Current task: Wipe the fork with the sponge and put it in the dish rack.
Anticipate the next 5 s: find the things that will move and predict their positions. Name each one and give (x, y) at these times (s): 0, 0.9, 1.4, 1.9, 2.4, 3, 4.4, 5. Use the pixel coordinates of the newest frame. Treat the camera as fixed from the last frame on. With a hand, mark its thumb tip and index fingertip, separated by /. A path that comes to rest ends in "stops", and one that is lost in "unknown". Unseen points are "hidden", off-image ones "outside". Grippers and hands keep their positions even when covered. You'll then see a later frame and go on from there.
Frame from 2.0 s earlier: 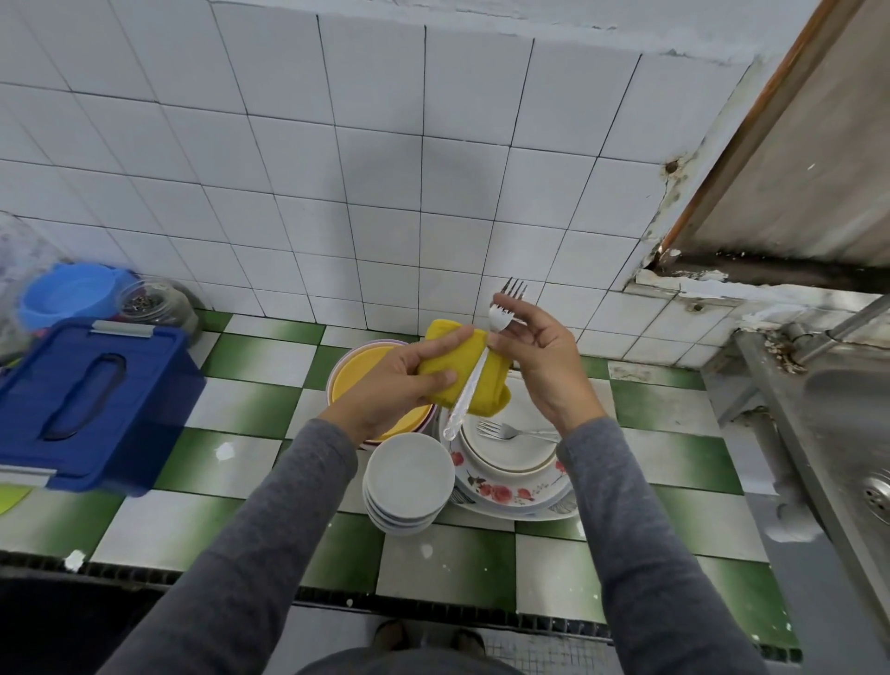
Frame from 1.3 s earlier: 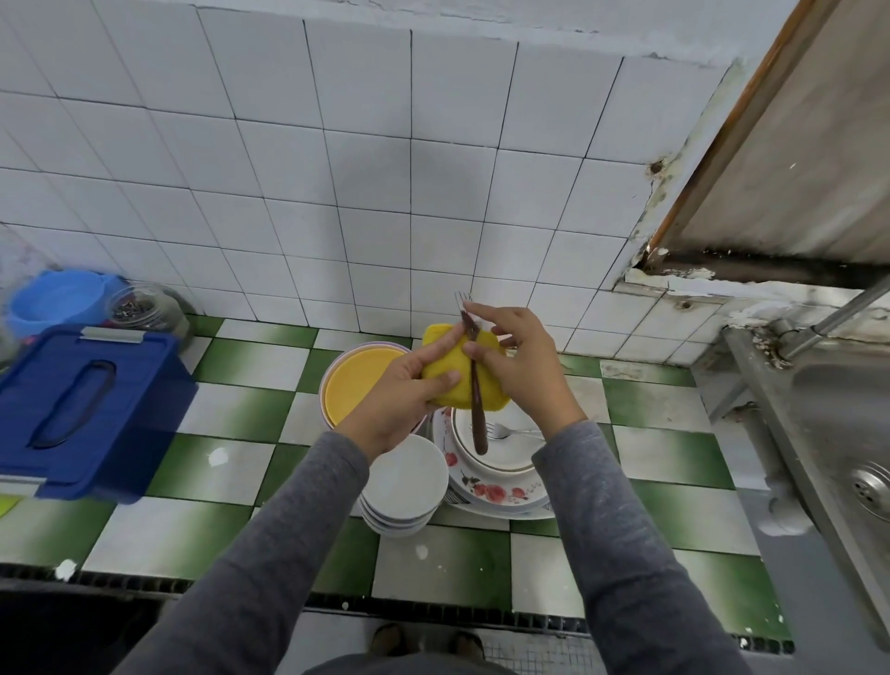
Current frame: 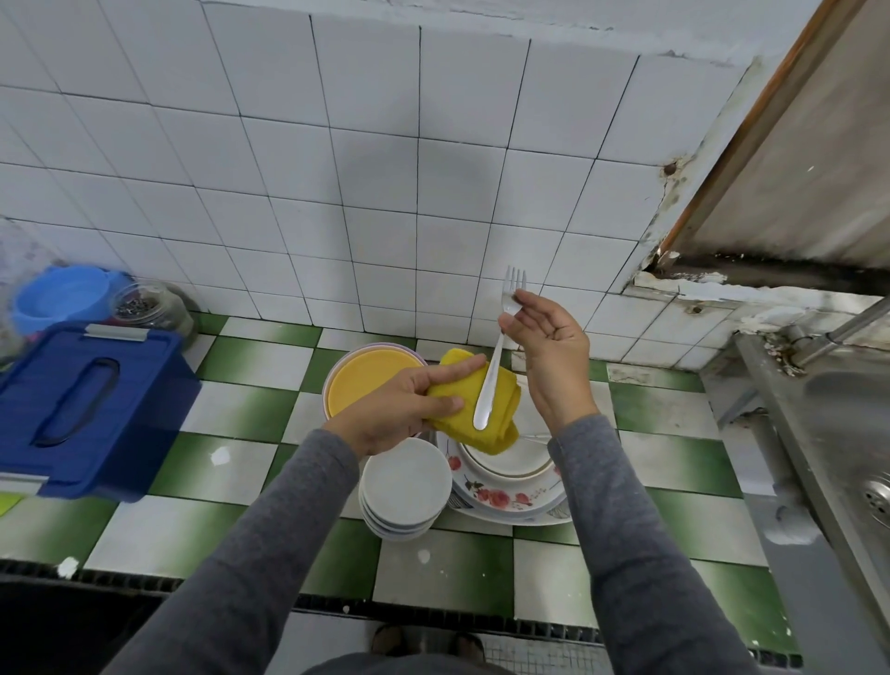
yellow sponge cloth: (476, 401) (463, 363) (454, 345) (447, 340) (436, 331) (440, 335) (440, 345) (436, 337)
metal fork: (498, 349) (492, 383) (493, 379) (482, 372) (482, 373) (485, 370) (464, 343) (468, 351)
left hand: (468, 402)/(486, 360) (461, 364)/(463, 323) (456, 349)/(453, 305) (446, 347)/(441, 302) (433, 337)/(428, 294) (435, 341)/(429, 294) (450, 355)/(447, 304) (435, 348)/(435, 297)
right hand: (499, 325)/(517, 294) (483, 352)/(483, 327) (489, 354)/(481, 327) (483, 372)/(476, 323) (481, 379)/(473, 333) (482, 371)/(473, 324) (482, 357)/(465, 297) (488, 360)/(458, 311)

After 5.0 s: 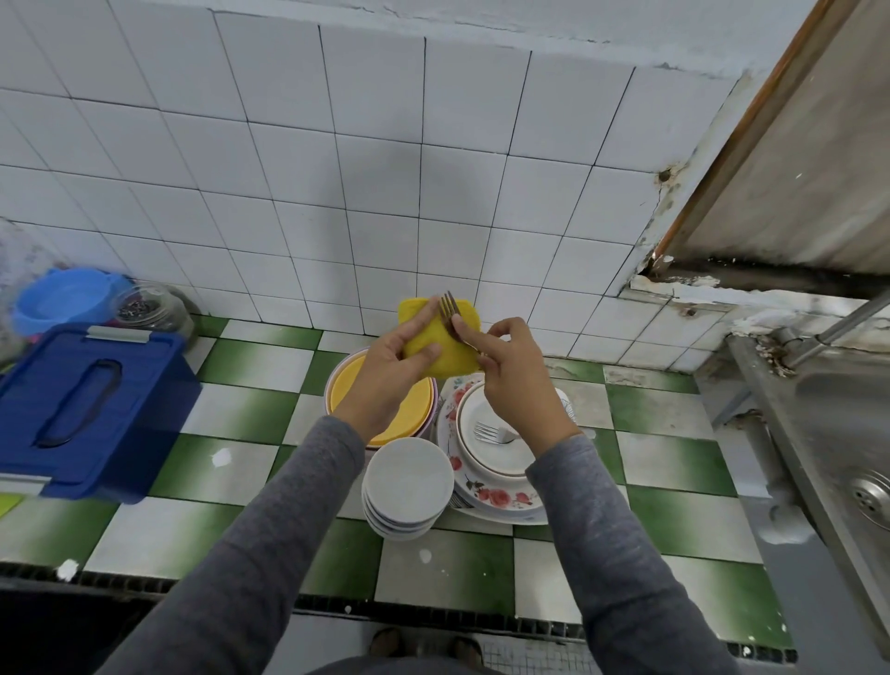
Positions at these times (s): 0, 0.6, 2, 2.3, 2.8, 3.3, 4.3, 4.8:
yellow sponge cloth: (439, 337) (437, 336) (415, 338) (412, 343) (477, 353) (761, 480) outside outside
metal fork: (470, 351) (473, 370) (455, 380) (448, 386) (517, 408) (847, 563) outside outside
left hand: (439, 347)/(439, 297) (439, 347)/(440, 297) (418, 350)/(415, 301) (414, 355)/(418, 306) (476, 364)/(481, 314) (753, 490)/(780, 431) outside outside
right hand: (490, 359)/(461, 311) (465, 366)/(466, 317) (445, 372)/(446, 323) (437, 376)/(439, 332) (507, 401)/(518, 353) (832, 550)/(877, 501) outside outside

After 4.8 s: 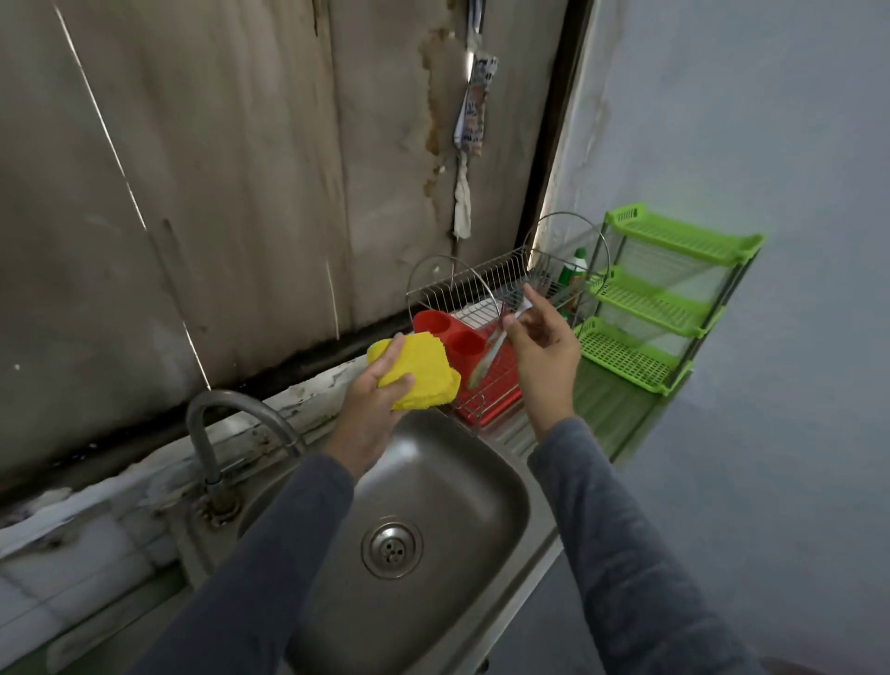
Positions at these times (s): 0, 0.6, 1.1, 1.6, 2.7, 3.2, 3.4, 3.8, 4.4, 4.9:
yellow sponge cloth: (414, 370) (412, 342) (408, 369) (409, 420) outside outside outside outside outside outside
metal fork: (501, 338) (475, 301) (472, 327) (471, 334) hidden hidden hidden hidden hidden hidden
left hand: (415, 376)/(403, 334) (414, 344)/(399, 308) (411, 373)/(396, 337) (410, 427)/(392, 389) outside outside outside outside outside outside
right hand: (508, 321)/(528, 286) (473, 295)/(477, 265) (458, 339)/(458, 315) (467, 373)/(466, 357) outside outside outside outside outside outside

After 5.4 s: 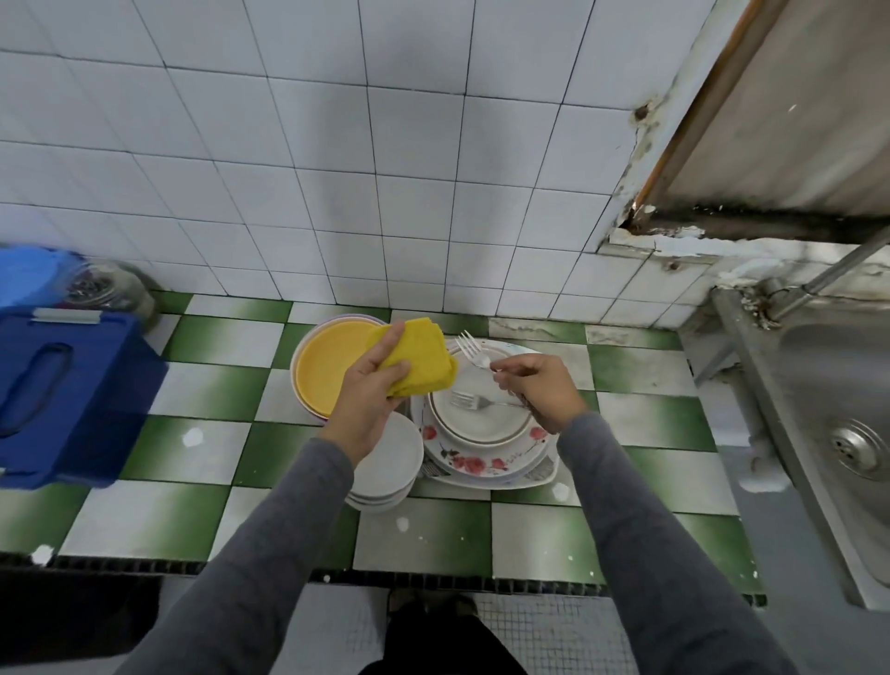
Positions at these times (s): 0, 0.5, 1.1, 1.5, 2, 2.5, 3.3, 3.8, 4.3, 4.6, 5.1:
yellow sponge cloth: (413, 356) (430, 364) (433, 336) (417, 326) (404, 321) (408, 316) (402, 326) (413, 348) (412, 353) (415, 362) (418, 343)
metal fork: (503, 376) (510, 367) (472, 379) (457, 376) (450, 381) (446, 363) (425, 338) (437, 316) (454, 310) (443, 325) (439, 337)
left hand: (412, 363)/(406, 323) (429, 373)/(419, 328) (435, 353)/(426, 299) (417, 345)/(411, 290) (406, 338)/(402, 285) (408, 333)/(406, 277) (405, 336)/(407, 285) (396, 350)/(415, 307) (401, 356)/(416, 313) (402, 363)/(422, 321) (417, 347)/(420, 297)
right hand: (497, 385)/(491, 370) (507, 364)/(505, 342) (465, 372)/(463, 355) (451, 369)/(447, 351) (443, 373)/(439, 356) (441, 355)/(437, 337) (423, 326)/(427, 302) (441, 299)/(451, 255) (458, 295)/(470, 252) (446, 306)/(453, 262) (426, 314)/(424, 262)

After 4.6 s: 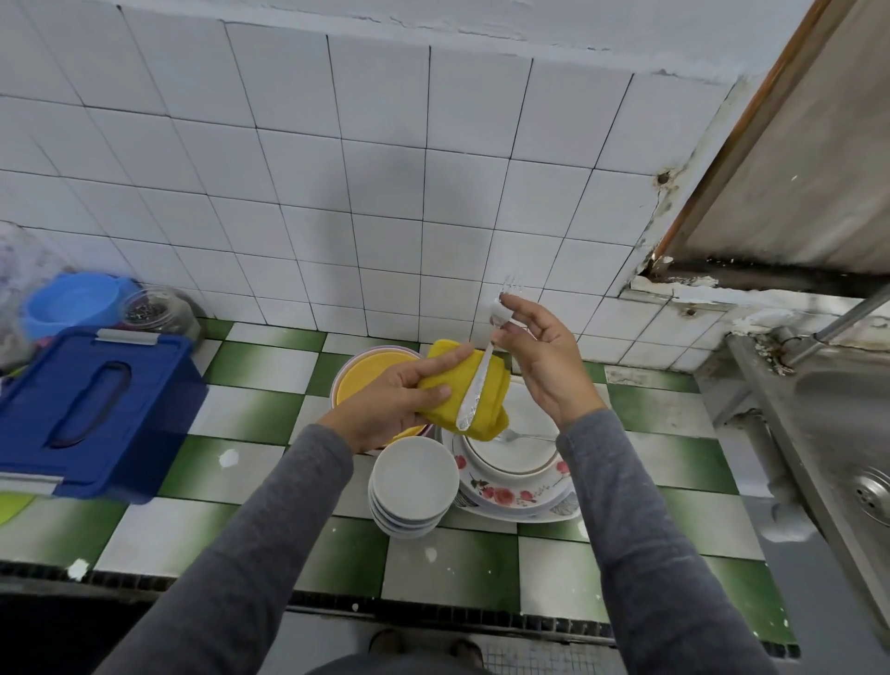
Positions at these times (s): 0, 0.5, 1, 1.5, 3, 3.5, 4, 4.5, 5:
yellow sponge cloth: (464, 388) (468, 371) (465, 378) (462, 381) (456, 364) (456, 361) (443, 347) (439, 340) (443, 338)
metal fork: (487, 356) (483, 367) (478, 368) (486, 348) (482, 369) (494, 381) (478, 375) stops
left hand: (455, 389)/(470, 352) (466, 374)/(472, 329) (458, 381)/(467, 339) (451, 384)/(467, 344) (453, 367)/(456, 325) (454, 362)/(454, 322) (440, 353)/(437, 312) (435, 344)/(435, 302) (438, 345)/(437, 301)
right hand: (492, 339)/(499, 300) (473, 345)/(474, 299) (476, 341)/(487, 313) (489, 323)/(502, 297) (477, 347)/(483, 320) (480, 352)/(471, 330) (477, 376)/(466, 328) stops

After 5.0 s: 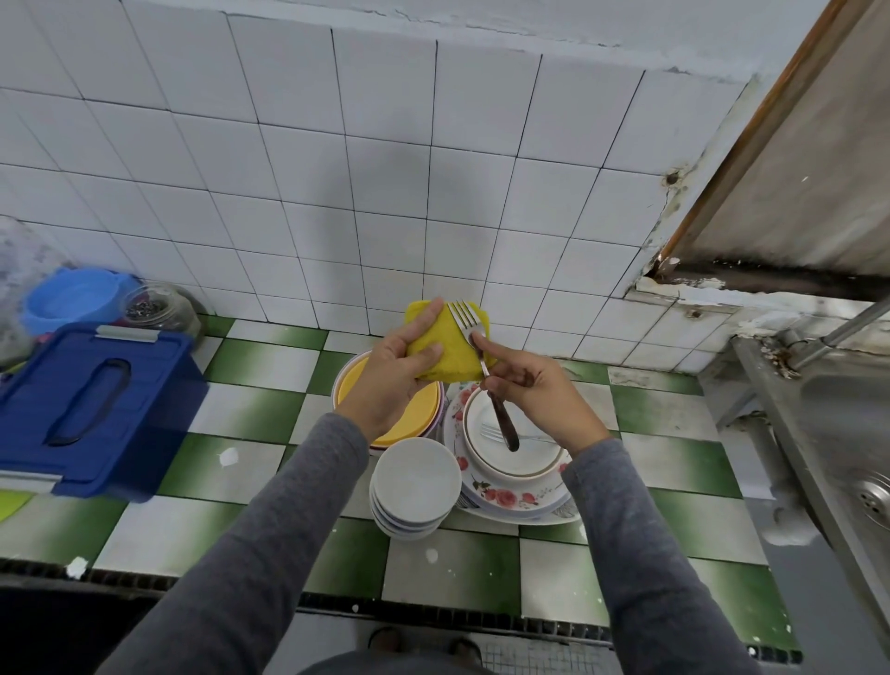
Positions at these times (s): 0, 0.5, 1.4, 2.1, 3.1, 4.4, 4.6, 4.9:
yellow sponge cloth: (446, 340) (435, 332) (441, 341) (444, 344) (432, 330) (888, 532) outside outside
metal fork: (487, 376) (483, 372) (474, 355) (473, 374) (480, 389) outside outside outside
left hand: (442, 346)/(441, 302) (430, 340)/(426, 295) (441, 350)/(437, 301) (439, 350)/(443, 305) (428, 338)/(431, 292) (888, 547)/outside outside outside
right hand: (486, 381)/(473, 335) (485, 383)/(470, 338) (498, 371)/(464, 330) (463, 365)/(458, 330) (466, 377)/(458, 347) outside outside outside

